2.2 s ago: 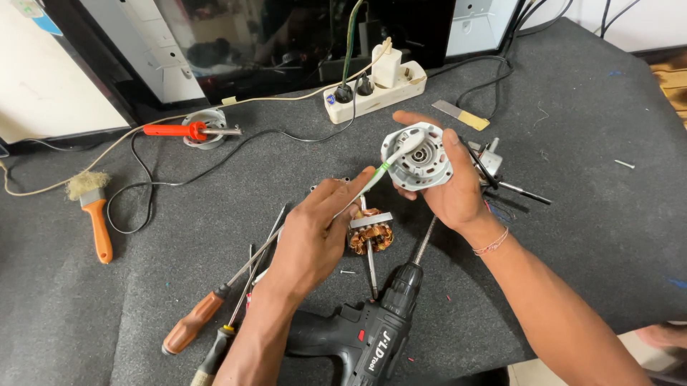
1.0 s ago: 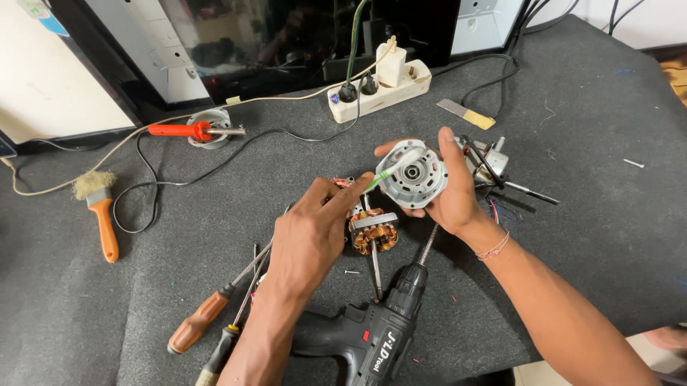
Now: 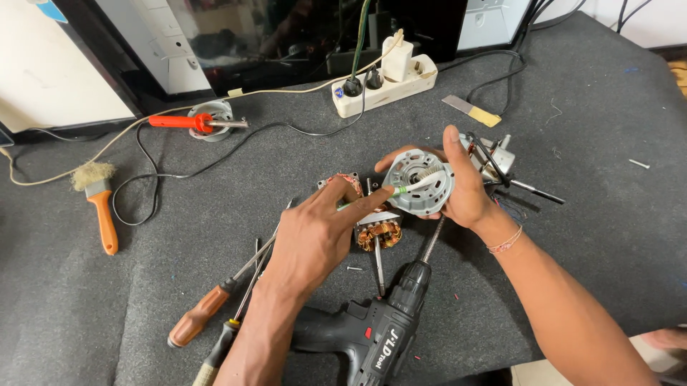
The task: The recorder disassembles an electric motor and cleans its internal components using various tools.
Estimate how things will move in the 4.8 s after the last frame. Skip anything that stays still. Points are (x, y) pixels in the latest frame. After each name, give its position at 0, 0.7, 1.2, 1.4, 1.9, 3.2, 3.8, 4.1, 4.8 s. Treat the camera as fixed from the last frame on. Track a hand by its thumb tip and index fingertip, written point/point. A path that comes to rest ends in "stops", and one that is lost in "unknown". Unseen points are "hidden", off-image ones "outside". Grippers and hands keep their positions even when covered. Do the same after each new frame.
white and green toothbrush: (393, 193) (384, 182) (382, 184) (386, 184) (376, 179) (395, 193) stops
silver motor end cap with bearing: (419, 181) (419, 178) (419, 171) (418, 173) (412, 161) (424, 157) (423, 161) stops
left hand: (349, 206)/(389, 192) (340, 200)/(381, 179) (351, 197)/(381, 173) (350, 198)/(379, 174) (354, 197)/(376, 171) (377, 203)/(395, 178) (377, 204)/(395, 179) (377, 204)/(394, 181) (374, 208)/(395, 185)
right hand: (456, 127)/(384, 161) (459, 125)/(382, 161) (463, 123)/(389, 144) (459, 124)/(386, 146) (449, 132)/(394, 123) (465, 134)/(406, 111) (460, 141)/(398, 117) (462, 141)/(398, 122) (460, 141)/(397, 127)

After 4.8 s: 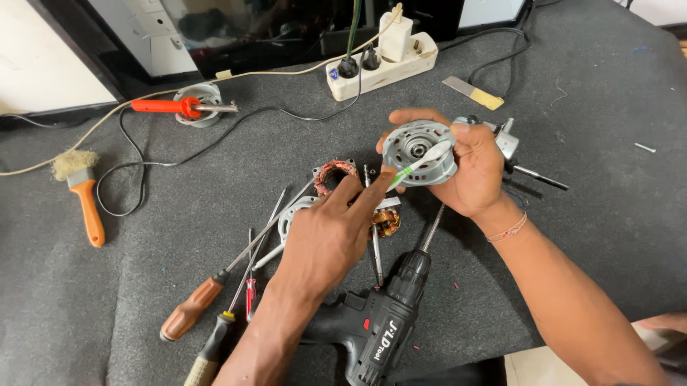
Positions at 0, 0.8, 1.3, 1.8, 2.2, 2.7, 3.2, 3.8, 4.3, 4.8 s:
white and green toothbrush: (394, 181) (394, 183) (396, 191) (407, 189) (413, 193) (411, 193) (412, 189) (405, 189) (401, 181) (403, 179)
silver motor end cap with bearing: (420, 152) (419, 155) (425, 146) (441, 146) (436, 154) (435, 153) (431, 151) (430, 146) (430, 135) (419, 148)
left hand: (371, 200)/(392, 174) (365, 203)/(390, 177) (376, 203)/(395, 183) (375, 211)/(404, 184) (376, 212)/(410, 186) (378, 215)/(409, 189) (375, 211)/(409, 187) (372, 209)/(404, 185) (367, 206)/(396, 178) (370, 207)/(399, 176)
right hand: (460, 127)/(393, 113) (459, 127)/(393, 113) (469, 121)/(404, 99) (499, 96)/(428, 107) (495, 100)/(426, 114) (486, 103)/(420, 115) (476, 104)/(410, 114) (475, 100)/(408, 106) (474, 102)/(418, 94) (460, 118)/(413, 103)

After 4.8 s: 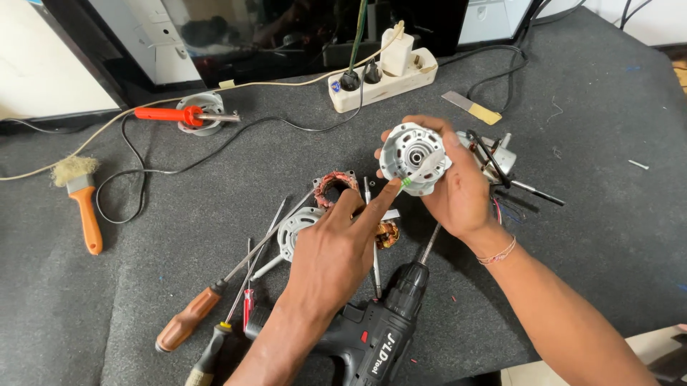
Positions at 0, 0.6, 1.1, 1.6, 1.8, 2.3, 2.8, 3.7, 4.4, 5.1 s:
white and green toothbrush: (399, 189) (399, 196) (401, 194) (398, 198) (398, 198) (395, 198) (396, 198) (396, 200) (396, 203) (405, 201)
silver motor end cap with bearing: (415, 158) (431, 150) (428, 152) (426, 154) (423, 157) (424, 155) (423, 160) (427, 158) (419, 173) (426, 170)
right hand: (456, 129)/(410, 113) (471, 123)/(417, 108) (464, 126)/(411, 111) (462, 127)/(412, 111) (457, 130)/(410, 115) (459, 128)/(412, 114) (458, 128)/(409, 115) (455, 127)/(407, 117) (441, 144)/(395, 141) (453, 139)/(403, 135)

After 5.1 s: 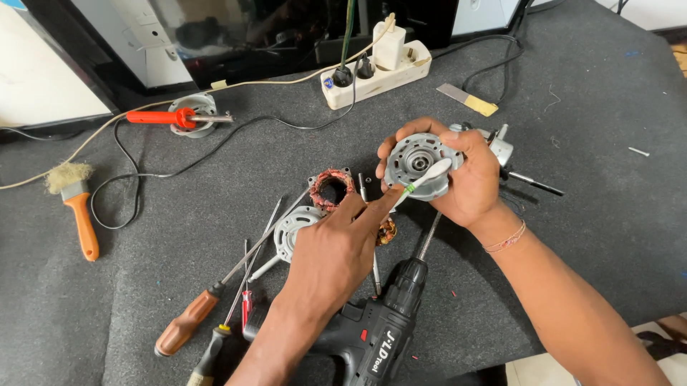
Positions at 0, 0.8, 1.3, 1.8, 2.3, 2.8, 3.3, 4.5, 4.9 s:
white and green toothbrush: (401, 197) (383, 199) (400, 211) (375, 190) (386, 198) (377, 202) (387, 201) (387, 205) (387, 209)
left hand: (374, 215)/(395, 195) (353, 213)/(376, 199) (369, 240)/(388, 197) (349, 207)/(371, 181) (368, 216)/(380, 187) (353, 217)/(370, 187) (366, 226)/(375, 188) (379, 227)/(376, 192) (379, 229)/(373, 194)
right hand: (448, 134)/(398, 132) (425, 159)/(393, 145) (430, 158)/(397, 141) (441, 156)/(406, 138) (438, 156)/(404, 143) (414, 169)/(389, 152) (434, 153)/(403, 139) (442, 147)/(411, 127) (446, 139)/(411, 126)

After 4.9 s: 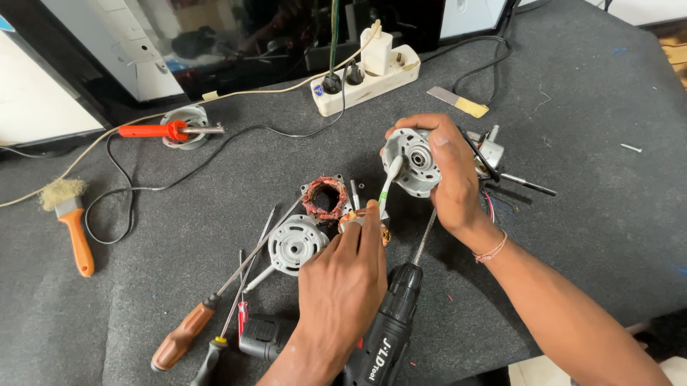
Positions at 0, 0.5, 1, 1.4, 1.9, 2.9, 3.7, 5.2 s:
white and green toothbrush: (380, 212) (375, 205) (383, 197) (386, 195) (385, 198) (382, 200) (391, 200) (397, 213)
silver motor end cap with bearing: (413, 162) (411, 169) (416, 178) (413, 177) (415, 177) (435, 166) stops
left hand: (373, 232)/(366, 197) (368, 232)/(363, 196) (357, 231)/(374, 189) (359, 233)/(373, 186) (362, 234)/(376, 190) (360, 233)/(370, 192) (373, 235)/(381, 193) (379, 242)/(389, 201)
right hand: (436, 140)/(401, 127) (436, 132)/(397, 135) (435, 124)/(391, 154) (434, 126)/(394, 150) (435, 125)/(396, 151) (466, 119)/(415, 140) (476, 117)/(417, 145) (472, 124)/(417, 139)

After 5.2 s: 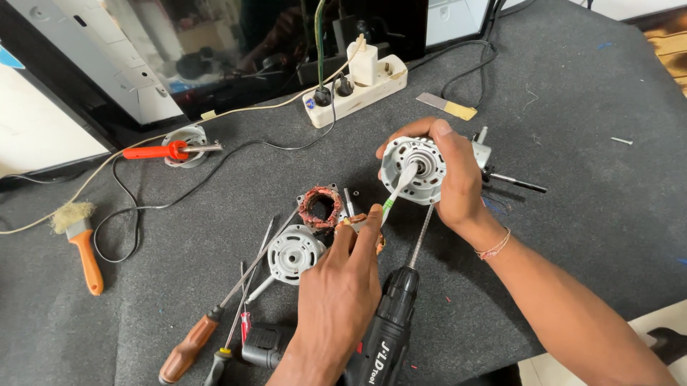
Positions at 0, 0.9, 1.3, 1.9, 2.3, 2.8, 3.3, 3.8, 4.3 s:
white and green toothbrush: (382, 217) (389, 213) (382, 212) (379, 216) (373, 212) (378, 214) (404, 235) (366, 210) (375, 215)
left hand: (368, 246)/(374, 206) (374, 240)/(380, 204) (371, 238)/(374, 202) (366, 235)/(369, 209) (360, 248)/(361, 206) (357, 246)/(367, 209) (390, 260)/(396, 226) (348, 240)/(359, 202) (359, 242)/(367, 208)
right hand: (443, 127)/(395, 145) (457, 123)/(405, 137) (440, 136)/(399, 143) (449, 132)/(404, 136) (407, 171)/(382, 161) (431, 160)/(390, 157) (438, 162)/(393, 168) (426, 161)/(388, 164) (425, 161)/(389, 162)

